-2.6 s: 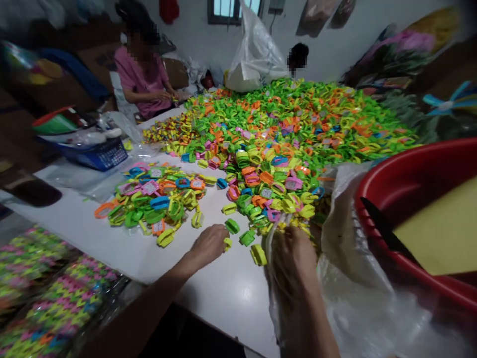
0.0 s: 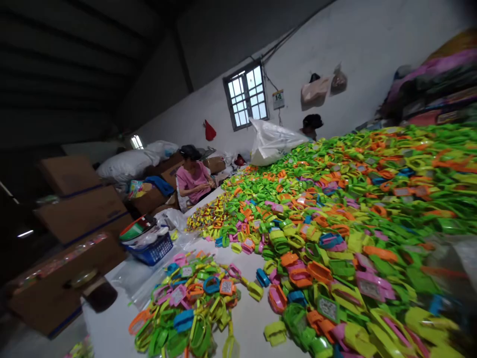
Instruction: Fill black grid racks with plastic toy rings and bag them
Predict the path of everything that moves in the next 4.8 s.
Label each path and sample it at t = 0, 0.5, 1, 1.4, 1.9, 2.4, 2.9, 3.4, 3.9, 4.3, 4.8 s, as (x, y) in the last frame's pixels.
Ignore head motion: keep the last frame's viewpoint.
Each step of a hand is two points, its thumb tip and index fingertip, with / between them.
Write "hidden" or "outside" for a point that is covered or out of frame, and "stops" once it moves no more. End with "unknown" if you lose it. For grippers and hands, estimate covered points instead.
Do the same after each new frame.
green plastic toy ring: outside outside outside outside outside outside outside outside (184, 276) (200, 296) outside
small yellow toy stick: hidden hidden hidden hidden hidden hidden outside outside (243, 271) (250, 325) outside

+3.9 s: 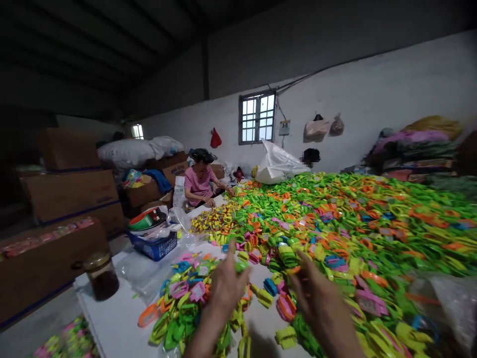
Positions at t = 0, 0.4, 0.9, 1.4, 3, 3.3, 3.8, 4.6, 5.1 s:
green plastic toy ring: (241, 266) (254, 285) outside outside hidden hidden hidden hidden hidden
small yellow toy stick: (294, 270) (301, 315) outside outside hidden hidden hidden hidden hidden
pile of assembled colorful toy rings: (186, 303) (186, 303) (186, 303) (186, 303) (206, 289) (208, 293) (209, 294) stops
left hand: (246, 270)/(232, 242) (255, 285)/(243, 252) outside outside outside/(232, 324) (229, 347)/(228, 323) (263, 338)/(272, 327) (282, 286)/(283, 274) (285, 277)/(284, 267)
right hand: (302, 275)/(302, 254) (294, 288)/(290, 269) outside outside (251, 267)/(248, 269) (255, 268)/(252, 269) (287, 317)/(285, 311) outside outside

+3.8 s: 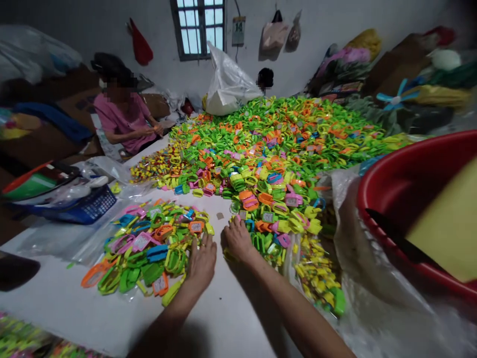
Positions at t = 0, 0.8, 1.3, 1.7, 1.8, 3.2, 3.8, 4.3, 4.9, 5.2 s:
orange plastic toy ring: hidden hidden (228, 202) (248, 295) (251, 304) (268, 348) hidden hidden hidden hidden
yellow plastic toy ring: hidden (234, 265) (234, 265) (234, 265) (234, 265) (234, 265) (239, 269) (252, 301) (263, 327) (220, 270)
small yellow toy stick: hidden hidden hidden (324, 276) (312, 282) (278, 345) hidden hidden hidden hidden
small yellow toy stick: hidden hidden hidden hidden hidden hidden hidden (280, 310) (277, 330) (236, 274)
left hand: (209, 257)/(217, 245) (224, 213)/(225, 204) (227, 205)/(226, 197) (243, 298)/(253, 290) (245, 313)/(254, 300) (269, 348)/(266, 346) (237, 272)/(242, 271) (265, 312)/(264, 301) (272, 334)/(268, 331) (228, 281)/(225, 276)
right hand: (228, 234)/(227, 230) (329, 293)/(310, 273) (321, 284)/(311, 285) (321, 285)/(316, 282) (310, 296)/(305, 294) (277, 349)/(268, 346) (316, 274)/(311, 273) (277, 311)/(274, 307) (280, 335)/(272, 333) (298, 314)/(288, 294)

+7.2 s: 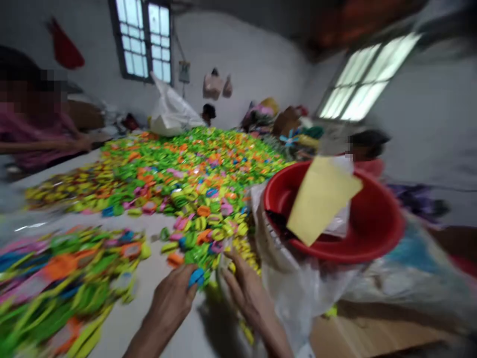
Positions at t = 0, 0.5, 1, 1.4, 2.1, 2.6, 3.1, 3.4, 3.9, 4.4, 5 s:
blue plastic toy ring: (196, 277) (191, 333) (193, 335) outside hidden hidden hidden hidden hidden hidden hidden
orange plastic toy ring: (176, 260) (176, 260) (176, 260) (176, 260) (179, 266) (168, 321) (166, 323) (167, 321) (164, 328) (163, 343) (168, 336)
small yellow toy stick: (230, 265) (208, 326) (211, 325) (206, 357) hidden hidden hidden hidden hidden hidden hidden
small yellow toy stick: hidden hidden hidden hidden hidden hidden (197, 294) (186, 309) (182, 318) (184, 327) (189, 324)
left hand: (189, 281)/(197, 270) (189, 344)/(193, 323) (200, 340)/(202, 333) outside (177, 267)/(181, 268) (170, 337)/(175, 314) (166, 329)/(172, 324) (169, 329)/(173, 326) (173, 332)/(176, 337) (174, 343)/(177, 352) (179, 336)/(180, 334)
right hand: (224, 273)/(222, 257) (207, 334)/(205, 329) (209, 328)/(205, 325) (206, 354)/outside (249, 295)/(246, 303) (233, 296)/(229, 291) (203, 301)/(196, 291) (184, 312)/(181, 313) (176, 324)/(175, 331) (179, 333)/(178, 342) (188, 329)/(187, 327)

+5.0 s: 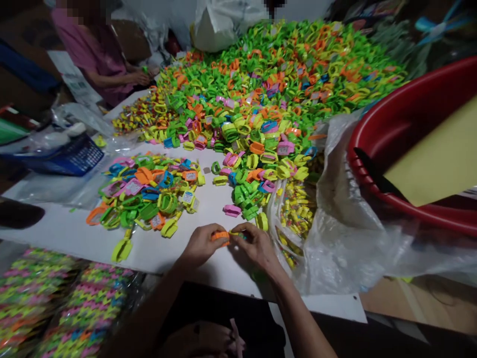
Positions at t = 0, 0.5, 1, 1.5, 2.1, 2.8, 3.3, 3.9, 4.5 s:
orange plastic toy ring: (221, 237) (192, 219) outside (208, 173) (237, 233) (233, 254) hidden hidden hidden
pink plastic toy ring: (232, 210) (232, 210) (232, 210) (232, 210) (232, 210) (232, 210) (231, 220) (229, 235) (236, 262)
small yellow toy stick: (236, 234) (244, 237) (244, 239) (245, 242) (249, 233) (240, 253) hidden hidden hidden
small yellow toy stick: hidden hidden hidden hidden hidden hidden hidden (245, 230) (245, 262)
left hand: (228, 238)/(228, 237) (186, 207)/(189, 214) outside (206, 166)/(205, 170) (244, 238)/(245, 238) (231, 252)/(230, 255) unknown

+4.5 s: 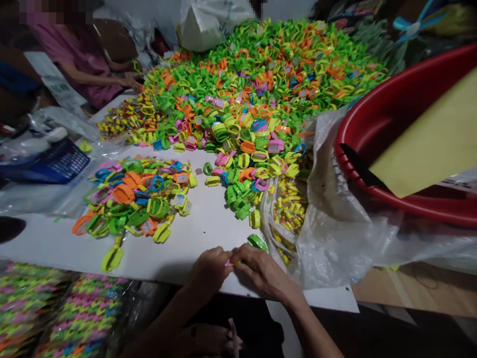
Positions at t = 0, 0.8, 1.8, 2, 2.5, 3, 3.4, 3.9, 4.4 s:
pink plastic toy ring: (228, 264) (204, 214) stops
green plastic toy ring: hidden (242, 212) (223, 236) (224, 236) (230, 242) (239, 255) hidden hidden hidden
green plastic toy ring: hidden hidden hidden hidden hidden hidden hidden (212, 197) (223, 233)
small yellow toy stick: (236, 264) (200, 201) stops
small yellow toy stick: hidden hidden hidden hidden (245, 240) (248, 254) (184, 209) hidden hidden
small yellow toy stick: hidden hidden hidden hidden hidden hidden hidden (289, 191) (240, 230)
left hand: (231, 261)/(231, 262) (236, 212)/(240, 210) (231, 237)/(230, 235) (232, 238)/(231, 234) (238, 245)/(238, 245) (240, 260)/(242, 254) (193, 207)/(191, 200) (216, 202)/(218, 193) (232, 237)/(233, 231)
right hand: (235, 261)/(231, 264) (280, 207)/(277, 205) (280, 213)/(278, 211) (281, 211)/(278, 212) (248, 241)/(244, 239) (249, 256)/(247, 258) (275, 210)/(273, 201) (284, 194)/(284, 189) (239, 231)/(237, 229)

